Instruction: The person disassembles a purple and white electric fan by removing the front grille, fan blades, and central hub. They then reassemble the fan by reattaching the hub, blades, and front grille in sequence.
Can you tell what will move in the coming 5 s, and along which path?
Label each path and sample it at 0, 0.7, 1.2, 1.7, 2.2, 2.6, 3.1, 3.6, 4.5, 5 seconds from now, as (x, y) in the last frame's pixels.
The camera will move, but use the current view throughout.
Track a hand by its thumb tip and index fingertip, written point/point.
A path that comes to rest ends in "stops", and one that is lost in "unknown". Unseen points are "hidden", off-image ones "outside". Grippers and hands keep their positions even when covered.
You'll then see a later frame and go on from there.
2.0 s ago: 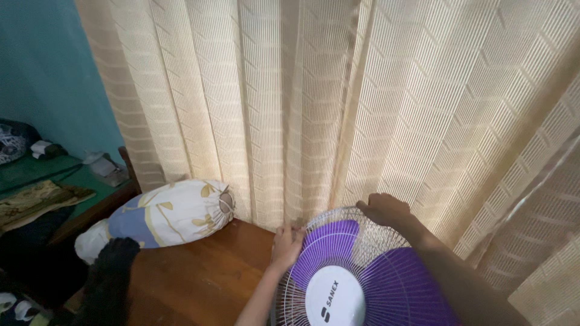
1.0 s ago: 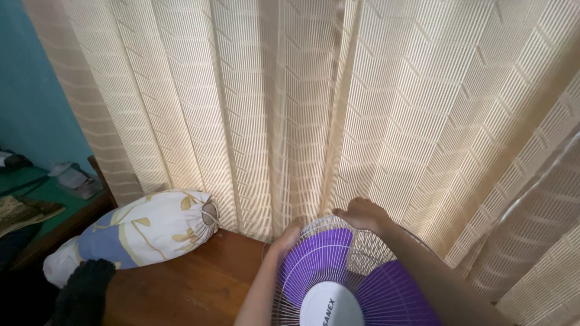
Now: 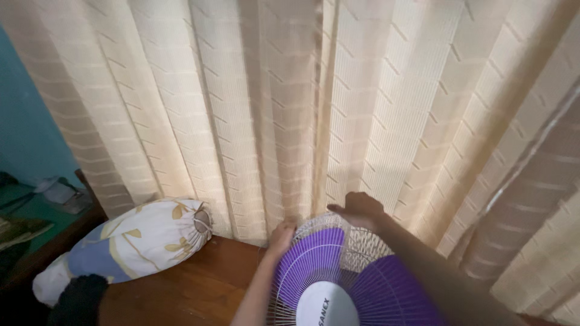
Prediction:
white plastic retaining ring: (353, 304) (367, 316) (364, 320) outside outside outside outside outside outside (122, 325)
white front grille with logo disc: (328, 309) (342, 314) (343, 316) outside (331, 313) (326, 314) (330, 323) outside stops
left hand: (293, 225)/(298, 233) (393, 214)/(389, 219) (389, 204)/(382, 215) (420, 222)/(405, 228) (502, 313)/(472, 311) (485, 311)/(472, 307) (508, 300)/(472, 313) (430, 292)/(400, 258) (16, 323)/(22, 294) outside
right hand: (329, 207)/(354, 221) (395, 222)/(418, 256) (391, 233)/(396, 229) (433, 264)/(446, 277) outside/(459, 325) outside/(465, 317) outside outside/(435, 316) outside outside

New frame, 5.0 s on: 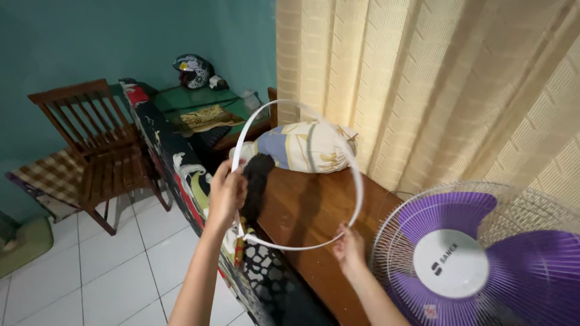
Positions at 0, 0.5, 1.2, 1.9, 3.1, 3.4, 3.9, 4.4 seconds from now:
white plastic retaining ring: (297, 176) (317, 205) (317, 233) (313, 227) (309, 223) stops
white front grille with logo disc: (451, 264) (451, 264) (451, 264) (451, 264) (448, 257) (446, 255) (434, 247) (419, 235)
left hand: (236, 171)/(244, 164) (263, 224)/(263, 227) (267, 255)/(261, 257) (273, 235)/(253, 223) (389, 250)/(374, 248) (377, 243)/(371, 256) (375, 244)/(386, 254) (357, 229)/(372, 232)
right hand: (342, 228)/(342, 227) (371, 221)/(379, 211) (374, 235)/(378, 228) (351, 233)/(363, 221) outside outside (557, 230)/outside (566, 209)/(572, 190)

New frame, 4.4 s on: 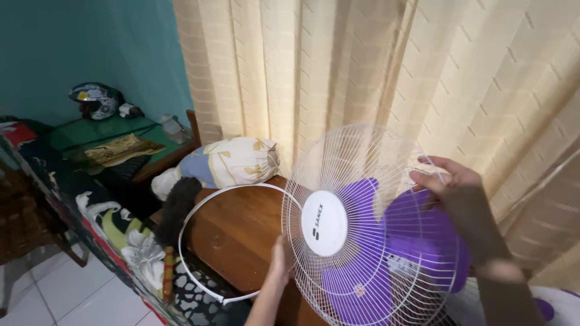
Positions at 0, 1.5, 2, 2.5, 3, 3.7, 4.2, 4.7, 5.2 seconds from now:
white front grille with logo disc: (332, 224) (236, 230) (236, 229) (233, 230) (233, 225) stops
purple fan blades: (385, 246) (385, 246) (385, 246) (385, 246) (385, 246) (382, 239) (374, 240) (367, 242) (365, 242)
purple hub cap nut: hidden (366, 238) (366, 238) (366, 238) (366, 238) (365, 224) (370, 232) (357, 237) (356, 236)
left hand: (285, 232)/(300, 232) (168, 236)/(160, 215) (174, 236)/(165, 217) (165, 234)/(161, 225) (168, 241)/(161, 229) (288, 240)/(281, 219) (370, 260)/(354, 219) (371, 259)/(360, 222) (371, 255)/(358, 223)
right hand: (413, 177)/(418, 163) (307, 221)/(305, 223) (303, 223)/(301, 224) (251, 242)/(259, 236) (264, 258)/(262, 256) (358, 227)/(357, 212) (371, 246)/(369, 219) (366, 244)/(367, 232) (364, 255)/(364, 238)

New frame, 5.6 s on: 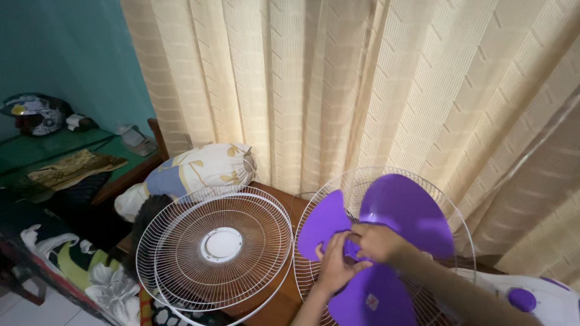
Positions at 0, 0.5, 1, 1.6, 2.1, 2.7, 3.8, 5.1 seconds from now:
left hand: (372, 267)/(349, 230) (366, 269)/(350, 238) (369, 268)/(345, 237) (370, 269)/(343, 237) (368, 261)/(344, 249) (352, 268)/(338, 233) (364, 273)/(348, 246) (367, 269)/(347, 249)
right hand: (357, 260)/(351, 240) (360, 255)/(348, 240) (361, 255)/(350, 238) (361, 256)/(351, 237) (359, 260)/(355, 227) (359, 255)/(351, 237) (360, 261)/(359, 239) (352, 261)/(353, 224)

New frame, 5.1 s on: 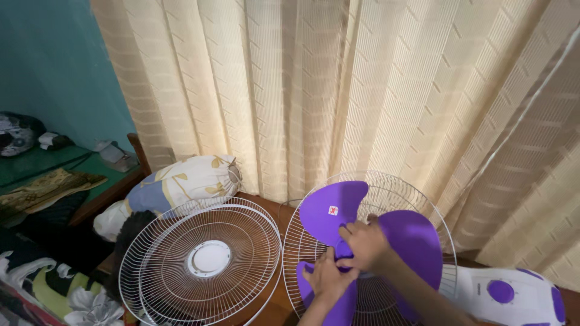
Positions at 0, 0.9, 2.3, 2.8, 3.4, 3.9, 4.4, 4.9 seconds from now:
right hand: (341, 266)/(340, 229) (349, 270)/(356, 246) (352, 264)/(336, 243) (358, 253)/(348, 236) (341, 265)/(341, 237) (355, 265)/(332, 246) (341, 266)/(343, 230) (349, 263)/(336, 245)

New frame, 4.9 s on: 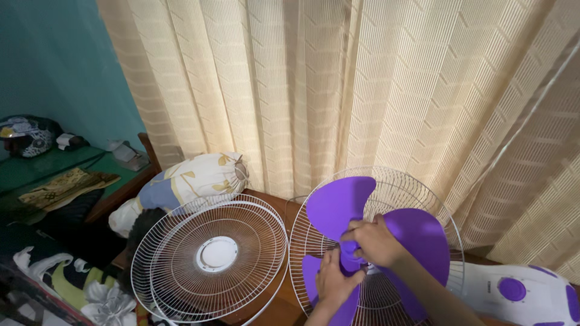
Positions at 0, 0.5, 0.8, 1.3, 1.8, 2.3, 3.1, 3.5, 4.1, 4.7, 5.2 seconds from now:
left hand: (365, 274)/(341, 251) (366, 273)/(340, 253) (364, 274)/(341, 253) (364, 273)/(341, 253) (365, 273)/(338, 250) (362, 268)/(337, 246) (359, 265)/(339, 240) (358, 265)/(338, 241) (354, 266)/(338, 245) (342, 267)/(341, 250) (342, 270)/(340, 252)
right hand: (357, 258)/(344, 240) (359, 251)/(338, 235) (356, 259)/(346, 240) (359, 251)/(339, 232) (347, 259)/(353, 232) (365, 260)/(348, 233) (356, 262)/(344, 237) (354, 255)/(351, 234) (362, 252)/(358, 230) (360, 257)/(358, 233) (353, 256)/(349, 234)

